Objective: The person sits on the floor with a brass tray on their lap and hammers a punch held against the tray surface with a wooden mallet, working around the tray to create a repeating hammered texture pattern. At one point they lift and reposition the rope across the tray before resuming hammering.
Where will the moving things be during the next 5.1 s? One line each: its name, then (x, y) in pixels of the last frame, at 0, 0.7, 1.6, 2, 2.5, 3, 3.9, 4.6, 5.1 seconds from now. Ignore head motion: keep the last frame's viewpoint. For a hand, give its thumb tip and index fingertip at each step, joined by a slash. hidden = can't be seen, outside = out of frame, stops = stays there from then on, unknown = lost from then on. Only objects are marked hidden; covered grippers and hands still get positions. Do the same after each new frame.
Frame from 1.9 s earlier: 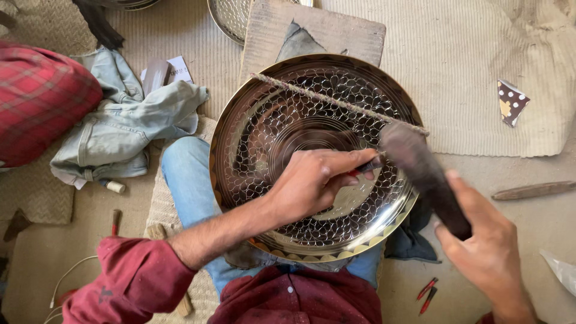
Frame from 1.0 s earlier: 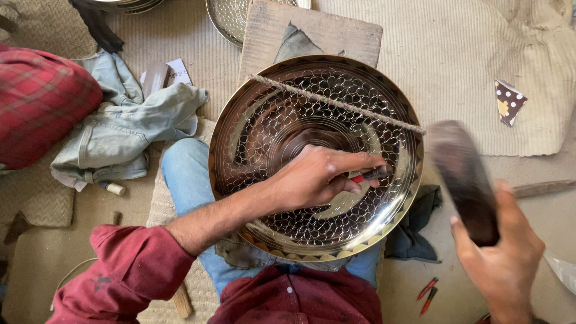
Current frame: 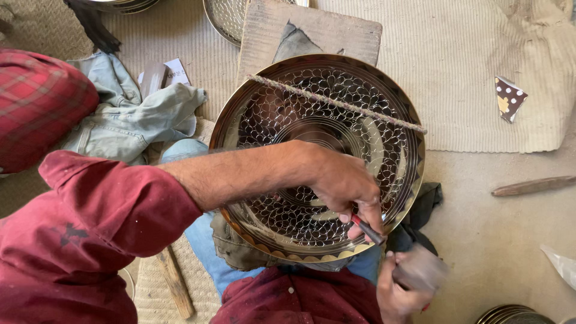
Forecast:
dark wooden mallet: (418, 270) (458, 232) (421, 161) (422, 176) (503, 249) (403, 242) (440, 264) (427, 195) (426, 205)
metal punch with red band: (365, 228) (372, 200) (336, 164) (344, 168) (367, 189) (366, 218) (363, 216) (355, 176) (360, 187)
left hand: (349, 225)/(386, 243) (350, 204)/(397, 198) (328, 174)/(340, 144) (348, 178)/(357, 152) (354, 200)/(386, 182) (349, 222)/(392, 228) (345, 218)/(390, 224) (335, 189)/(368, 165) (343, 193)/(379, 177)
right hand: (396, 252)/(431, 260) (405, 245)/(454, 231) (447, 210)/(448, 149) (437, 217)/(448, 160) (437, 244)/(491, 223) (397, 256)/(421, 252) (398, 254)/(464, 254) (422, 228)/(450, 193) (414, 240)/(450, 204)

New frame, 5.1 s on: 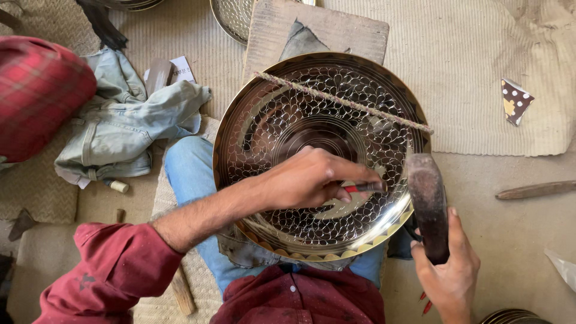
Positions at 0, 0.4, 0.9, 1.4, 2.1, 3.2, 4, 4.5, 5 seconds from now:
dark wooden mallet: (429, 207) (457, 244) (399, 241) (384, 266) stops
metal punch with red band: (364, 187) (367, 204) (360, 220) (177, 114) (220, 117) (225, 198) (229, 194) (203, 171) (291, 158)
left hand: (346, 193)/(383, 178) (349, 215)/(389, 203) (339, 220)/(373, 229) (193, 119)/(191, 99) (238, 109)/(214, 128) (238, 186)/(226, 206) (235, 182)/(224, 203) (217, 179)/(207, 169) (299, 173)/(296, 144)
right hand: (416, 242)/(455, 207) (413, 255)/(463, 229) (391, 250)/(417, 249) (376, 250)/(382, 239) (436, 181)/(451, 157) (417, 152)/(433, 117) (429, 148)/(433, 113) (449, 169)/(475, 126) (399, 270)/(388, 233)

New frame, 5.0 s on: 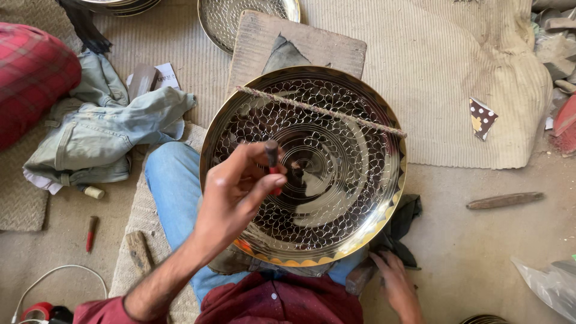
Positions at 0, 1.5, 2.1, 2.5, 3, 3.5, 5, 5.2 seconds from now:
dark wooden mallet: (362, 274) (443, 240) (459, 251) (402, 191) (375, 175) (408, 230) (381, 204) (376, 194)
metal punch with red band: (274, 166) (337, 194) (341, 200) (319, 176) (307, 175) (342, 200) (335, 193) (323, 184)
left hand: (282, 180)/(278, 152) (328, 205)/(355, 183) (328, 211)/(362, 190) (315, 187)/(330, 160) (311, 184)/(316, 158) (327, 210)/(362, 194) (319, 203)/(349, 181) (308, 195)/(337, 168)
right hand: (379, 278)/(369, 242) (387, 264)/(426, 244) (403, 257)/(447, 241) (406, 231)/(425, 190) (414, 214)/(404, 162) (385, 260)/(423, 233) (397, 239)/(416, 209) (405, 234)/(415, 189)

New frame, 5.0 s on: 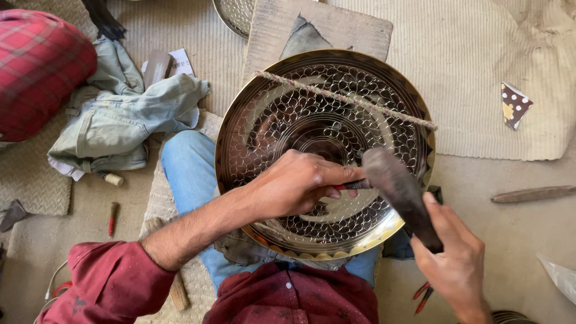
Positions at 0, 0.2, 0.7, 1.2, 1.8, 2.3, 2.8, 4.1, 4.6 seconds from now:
dark wooden mallet: (402, 198) (398, 188) (471, 104) (375, 159) (398, 151) (456, 152) (400, 221) (406, 224) (418, 150)
metal punch with red band: (353, 184) (341, 175) (305, 166) (306, 168) (325, 163) (335, 170) (353, 199) (359, 195) (319, 157)
left hand: (336, 194)/(368, 172) (325, 186)/(356, 159) (310, 178)/(307, 153) (314, 174)/(305, 147) (322, 176)/(330, 148) (321, 185)/(339, 156) (336, 204)/(374, 188) (344, 202)/(379, 190) (318, 170)/(322, 140)
right hand: (416, 233)/(438, 202) (425, 228)/(439, 182) (457, 183)/(514, 110) (443, 198)/(399, 137) (427, 199)/(427, 131) (447, 210)/(472, 157) (401, 256)/(440, 226) (396, 253)/(433, 231) (436, 206)/(436, 148)

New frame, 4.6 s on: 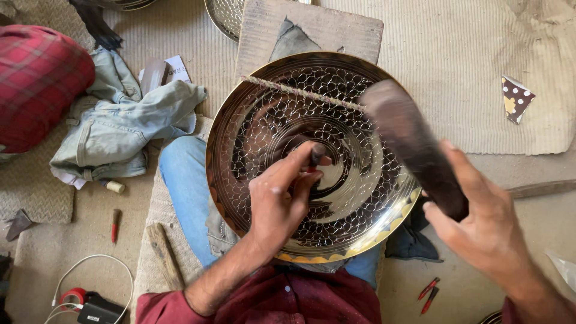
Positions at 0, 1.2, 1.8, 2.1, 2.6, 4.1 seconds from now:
dark wooden mallet: (415, 148) (397, 166) (414, 216) (401, 214) (400, 143) (413, 185)
metal punch with red band: (315, 158) (335, 167) (356, 197) (355, 197) (288, 159) (338, 169)
left hand: (314, 172)/(316, 141) (329, 176)/(342, 151) (337, 203)/(375, 189) (344, 199)/(374, 183) (303, 170)/(286, 149) (322, 180)/(346, 155)
right hand: (436, 204)/(433, 146) (442, 210)/(426, 152) (400, 250)/(432, 214) (402, 250)/(431, 217) (428, 181)/(444, 133) (422, 232)/(437, 182)

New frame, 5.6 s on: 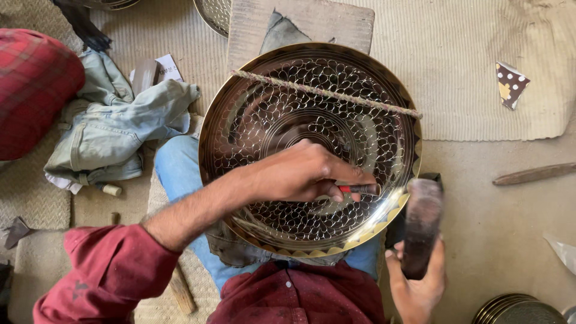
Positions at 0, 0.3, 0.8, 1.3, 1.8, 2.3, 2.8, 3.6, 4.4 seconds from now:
dark wooden mallet: (420, 227) (454, 248) (420, 228) (436, 226) (442, 227) (440, 231) (447, 129) (449, 112) (529, 175)
metal punch with red band: (358, 189) (358, 195) (357, 202) (356, 194) (352, 198) (322, 137) (325, 149) (352, 145) (382, 168)
left hand: (344, 200)/(375, 181) (343, 207)/(378, 191) (340, 208)/(374, 197) (338, 204)/(372, 188) (334, 209)/(370, 194) (336, 153)/(325, 123) (340, 158)/(320, 132) (354, 160)/(357, 127) (369, 180)/(400, 153)
right hand: (390, 252)/(440, 229) (395, 254)/(464, 239) (390, 250)/(420, 234) (392, 248)/(433, 224) (390, 247)/(437, 218) (377, 229)/(422, 207) (429, 179)/(474, 128) (475, 173)/(463, 107) (458, 215)/(517, 181)

